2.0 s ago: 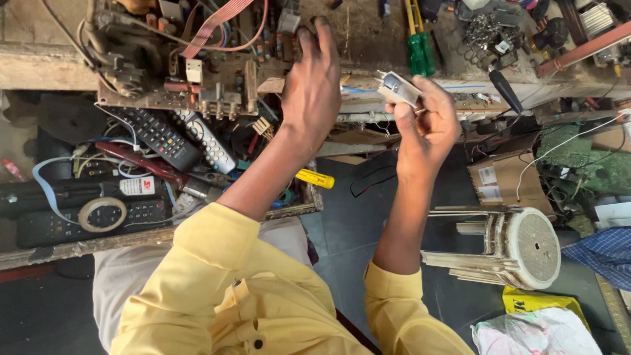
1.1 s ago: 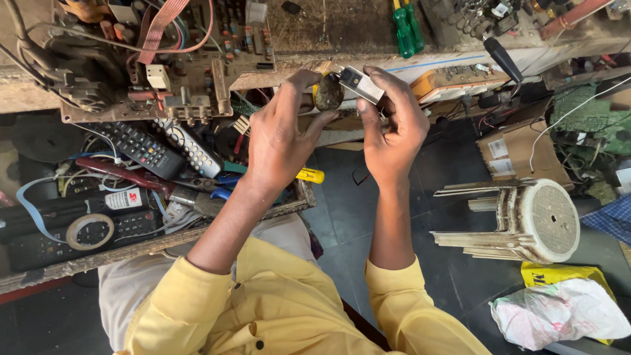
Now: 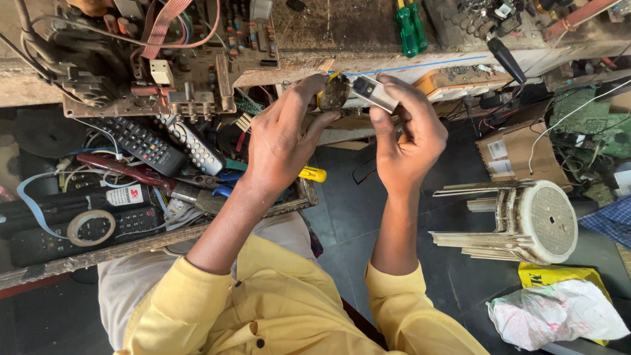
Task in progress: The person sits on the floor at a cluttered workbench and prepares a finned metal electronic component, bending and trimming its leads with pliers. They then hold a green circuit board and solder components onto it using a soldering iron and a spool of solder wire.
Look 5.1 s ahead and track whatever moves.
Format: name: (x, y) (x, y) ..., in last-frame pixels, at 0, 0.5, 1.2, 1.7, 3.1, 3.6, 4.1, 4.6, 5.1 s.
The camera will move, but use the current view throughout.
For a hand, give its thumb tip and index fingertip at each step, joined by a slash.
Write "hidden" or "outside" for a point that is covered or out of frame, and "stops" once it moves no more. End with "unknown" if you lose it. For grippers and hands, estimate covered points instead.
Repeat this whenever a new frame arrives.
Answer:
finned metal heat sink component: (375, 94) (381, 98) (388, 90) (147, 124) (83, 104) (91, 99) (77, 105) (77, 105) (59, 114)
small round yellow flux tin: (333, 92) (328, 91) (285, 45) hidden hidden hidden hidden hidden hidden
large green and brown circuit board: (160, 57) (160, 57) (160, 57) (160, 57) (120, 71) (118, 77) (115, 79) (107, 84) (99, 85)
left hand: (334, 116)/(317, 82) (327, 116)/(316, 86) (311, 86)/(299, 62) (149, 180)/(155, 175) (132, 185)/(79, 138) (137, 187)/(83, 138) (140, 188)/(80, 138) (141, 190)/(76, 139) (145, 188)/(77, 139)
right hand: (372, 107)/(388, 85) (380, 111)/(397, 91) (409, 89)/(401, 87) (149, 130)/(166, 85) (75, 93)/(76, 70) (88, 84)/(87, 77) (63, 87)/(77, 82) (62, 86)/(70, 75) (45, 109)/(55, 79)

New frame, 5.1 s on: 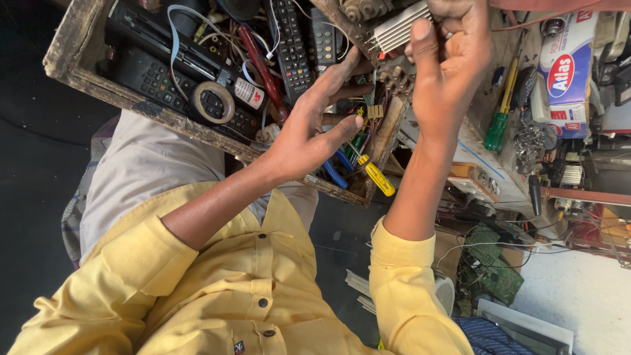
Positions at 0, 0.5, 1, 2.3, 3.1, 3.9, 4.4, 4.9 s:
finned metal heat sink component: (400, 28) (398, 29) (395, 35) (386, 33) (388, 34) (421, 45) (488, 50) outside
large green and brown circuit board: (389, 15) (388, 20) (389, 18) (384, 18) outside (439, 26) (468, 27) (545, 60)
left hand: (357, 122)/(356, 45) (358, 125)/(356, 44) (359, 126)/(356, 45) (356, 127)/(349, 52) (350, 118)/(351, 36) (376, 37)/(443, 29) (450, 38)/(524, 24) (585, 92)/outside
right hand: (416, 22)/(429, 4) (419, 19)/(425, 16) (413, 35)/(423, 23) (399, 29)/(414, 24) (396, 32)/(414, 14) (438, 118)/(487, 95) (482, 92)/(491, 88) (571, 127)/(579, 119)

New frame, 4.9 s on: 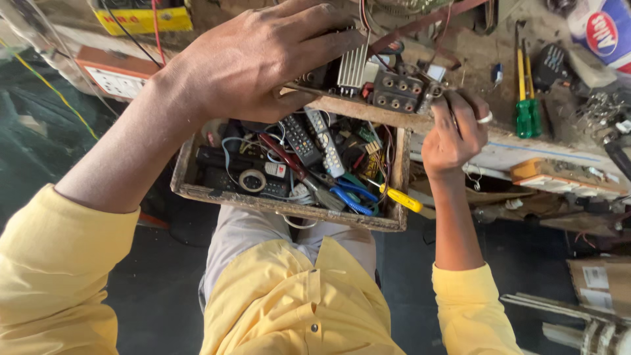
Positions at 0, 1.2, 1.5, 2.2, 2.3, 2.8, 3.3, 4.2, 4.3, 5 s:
finned metal heat sink component: (353, 65) (369, 22) (354, 65) (335, 98) (335, 96) (322, 42) (237, 173) (275, 213) (276, 214) (294, 230)
large green and brown circuit board: (345, 84) (346, 84) (345, 101) (339, 127) (341, 127) (336, 132) (328, 139) (356, 158) stops
blue-handled needle-nose pliers: (345, 191) (345, 191) (345, 191) (345, 191) (345, 191) (345, 191) (345, 191) (336, 185) (343, 189) (337, 257)
left hand: (314, 99)/(362, 32) (347, 38)/outside (344, 68)/(356, 28) (338, 102)/(355, 68) (336, 99)/(351, 69) (308, 28)/(317, 5) (219, 168)/(218, 160) (284, 221)/(276, 208) (285, 221)/(277, 210) (287, 231)/(291, 223)
right hand: (441, 99)/(435, 93) (414, 105)/(416, 95) (414, 138)/(412, 130) (404, 157)/(402, 150) (405, 158)/(402, 149) (401, 167)/(402, 157) (395, 176)/(397, 167) (346, 190)/(345, 179) (352, 196)/(352, 183) (346, 266)/(329, 264)

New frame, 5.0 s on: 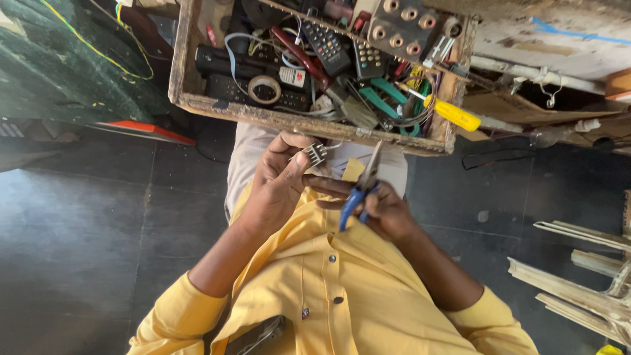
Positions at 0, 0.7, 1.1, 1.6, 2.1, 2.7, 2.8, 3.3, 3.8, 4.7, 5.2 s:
finned metal heat sink component: (310, 156) (307, 156) (301, 162) (288, 175) (290, 162) (306, 166) (305, 168) (311, 172) (317, 175) (317, 174) (320, 180)
blue-handled needle-nose pliers: (362, 187) (346, 184) (353, 183) (361, 199) (364, 188) (358, 189) (359, 189) (364, 193) (360, 200) (366, 194) (365, 202)
left hand: (300, 157)/(306, 148) (307, 157)/(304, 146) (310, 164)/(307, 153) (301, 181)/(301, 174) (295, 167)/(296, 150) (313, 173)/(314, 154) (313, 176)/(314, 157) (321, 180)/(321, 160) (327, 185)/(328, 165) (329, 182)/(329, 164) (329, 189)/(331, 173)
right hand: (371, 201)/(351, 197) (346, 205)/(337, 198) (351, 197)/(354, 180) (355, 211)/(352, 201) (356, 204)/(354, 198) (354, 203)/(354, 190) (356, 202)/(357, 189) (360, 205)/(362, 192) (353, 213)/(360, 202) (357, 205)/(366, 193) (356, 213)/(364, 208)

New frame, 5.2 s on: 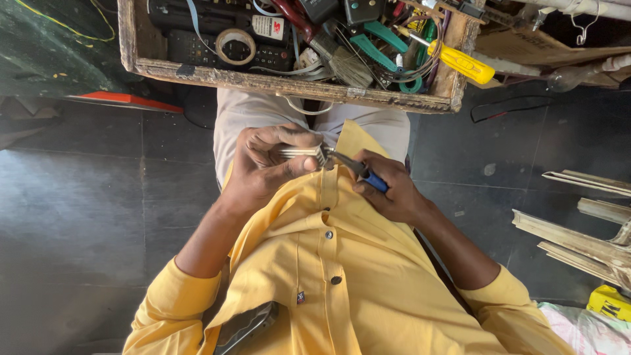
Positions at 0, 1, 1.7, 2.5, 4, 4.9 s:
finned metal heat sink component: (304, 154) (321, 154) (323, 143) (326, 148) (328, 171) (317, 160)
blue-handled needle-nose pliers: (362, 172) (361, 173) (367, 161) (370, 166) (371, 173) (403, 160)
left hand: (315, 164)/(317, 145) (325, 171)/(328, 149) (334, 155)/(337, 135) (339, 162)/(339, 141) (343, 191)/(345, 168) (338, 164)/(337, 148)
right hand: (350, 186)/(360, 180) (363, 193)/(350, 184) (362, 181)/(363, 181) (360, 181)/(368, 180) (361, 180)/(372, 177) (390, 159)/(400, 157)

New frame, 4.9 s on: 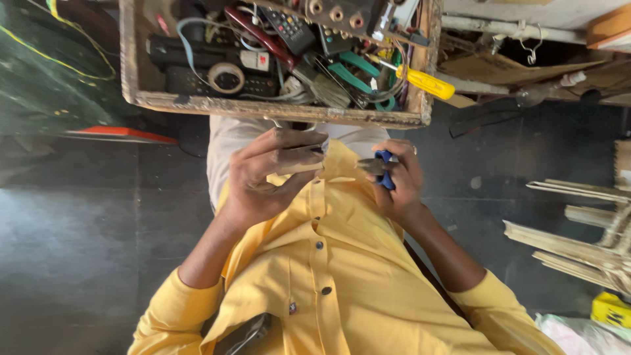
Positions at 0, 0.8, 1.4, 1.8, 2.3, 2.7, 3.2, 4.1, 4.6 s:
finned metal heat sink component: (299, 167) (272, 146) (275, 148) (276, 148) (279, 148) stops
blue-handled needle-nose pliers: (380, 168) (337, 164) stops
left hand: (319, 170)/(315, 154) (297, 148)/(281, 126) (298, 151)/(287, 129) (299, 151)/(293, 128) (300, 153)/(292, 133) (302, 151)/(292, 130) (302, 151)/(293, 131) stops
right hand: (368, 167)/(376, 165) (330, 180)/(331, 179) (327, 184)/(330, 182) (326, 185)/(330, 183) (336, 188)/(332, 193) (332, 186)/(331, 189) (332, 185)/(331, 188) (330, 185)/(337, 181) (330, 183)/(338, 181)

